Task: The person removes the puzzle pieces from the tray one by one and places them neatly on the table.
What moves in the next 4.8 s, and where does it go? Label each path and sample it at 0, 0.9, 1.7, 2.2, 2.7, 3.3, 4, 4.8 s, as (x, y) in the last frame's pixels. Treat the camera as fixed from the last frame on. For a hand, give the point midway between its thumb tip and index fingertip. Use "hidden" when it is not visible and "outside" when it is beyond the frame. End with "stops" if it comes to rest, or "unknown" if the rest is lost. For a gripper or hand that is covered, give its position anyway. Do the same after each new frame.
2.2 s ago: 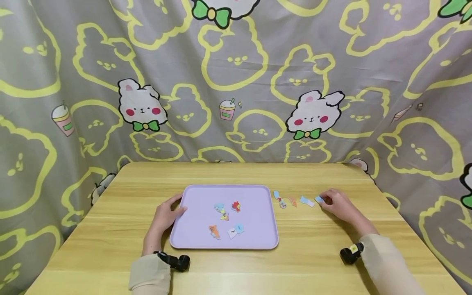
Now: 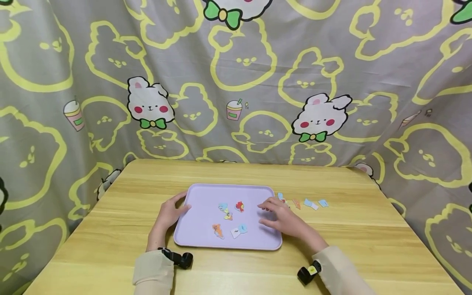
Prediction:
white and blue puzzle piece: (239, 231) (239, 231) (240, 223) (240, 213) (241, 210) (248, 210) (260, 210) (273, 213)
right hand: (259, 216) (241, 233) (242, 227) (243, 217) (244, 215) (251, 215) (264, 216) (276, 218)

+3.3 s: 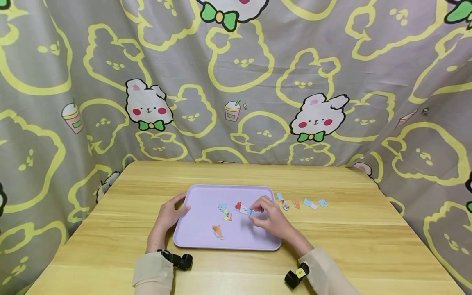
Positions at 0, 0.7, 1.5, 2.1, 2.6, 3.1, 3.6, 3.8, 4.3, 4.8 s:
white and blue puzzle piece: (247, 211) (259, 211) (272, 213) (282, 216) (289, 216) (289, 219) (289, 221) (289, 221) (289, 221) hidden
right hand: (251, 216) (263, 217) (275, 218) (285, 220) (294, 221) (294, 223) (294, 225) (293, 225) (292, 224) (276, 216)

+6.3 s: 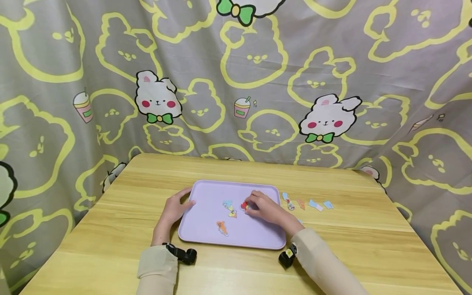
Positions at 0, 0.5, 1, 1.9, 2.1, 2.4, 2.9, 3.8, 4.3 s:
red puzzle piece: (244, 206) (243, 208) (243, 202) (254, 203) (257, 203) (263, 204) (274, 206) (294, 211) (303, 213)
right hand: (245, 209) (243, 211) (243, 208) (254, 207) (257, 208) (262, 208) (274, 210) (295, 214) (304, 217)

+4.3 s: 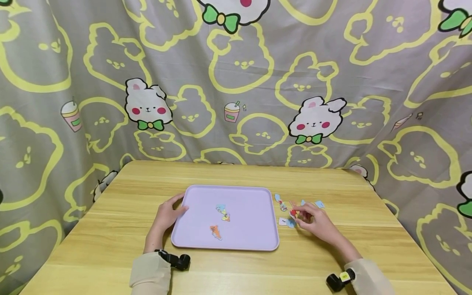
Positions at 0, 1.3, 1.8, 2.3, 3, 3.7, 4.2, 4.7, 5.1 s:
red puzzle piece: (294, 213) (302, 218) stops
right hand: (296, 217) (304, 222) (304, 223) (303, 220) (277, 218) (246, 221) (225, 227) (218, 235) (218, 237)

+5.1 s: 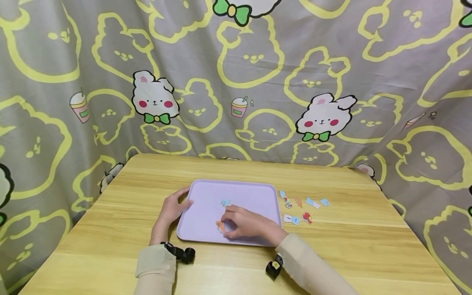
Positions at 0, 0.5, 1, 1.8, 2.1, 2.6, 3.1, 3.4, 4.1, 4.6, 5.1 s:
orange puzzle piece: (221, 226) (220, 221) (220, 212) (229, 210) (234, 210) (247, 209) (262, 207) (274, 206) (304, 209) (315, 212) (321, 214)
right hand: (223, 232) (221, 226) (220, 217) (230, 214) (236, 214) (248, 213) (263, 211) (277, 211) (306, 212) (318, 214) (324, 217)

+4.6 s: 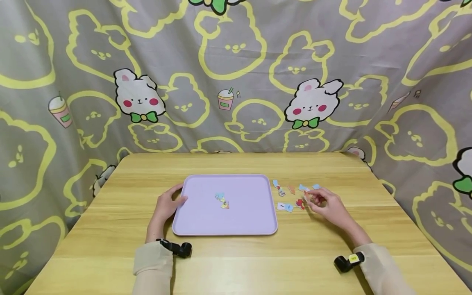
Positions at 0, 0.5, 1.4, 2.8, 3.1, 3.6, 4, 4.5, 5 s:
right hand: (311, 200) (316, 202) (316, 205) (293, 201) (271, 198) (241, 200) (229, 203) (222, 202) (223, 205)

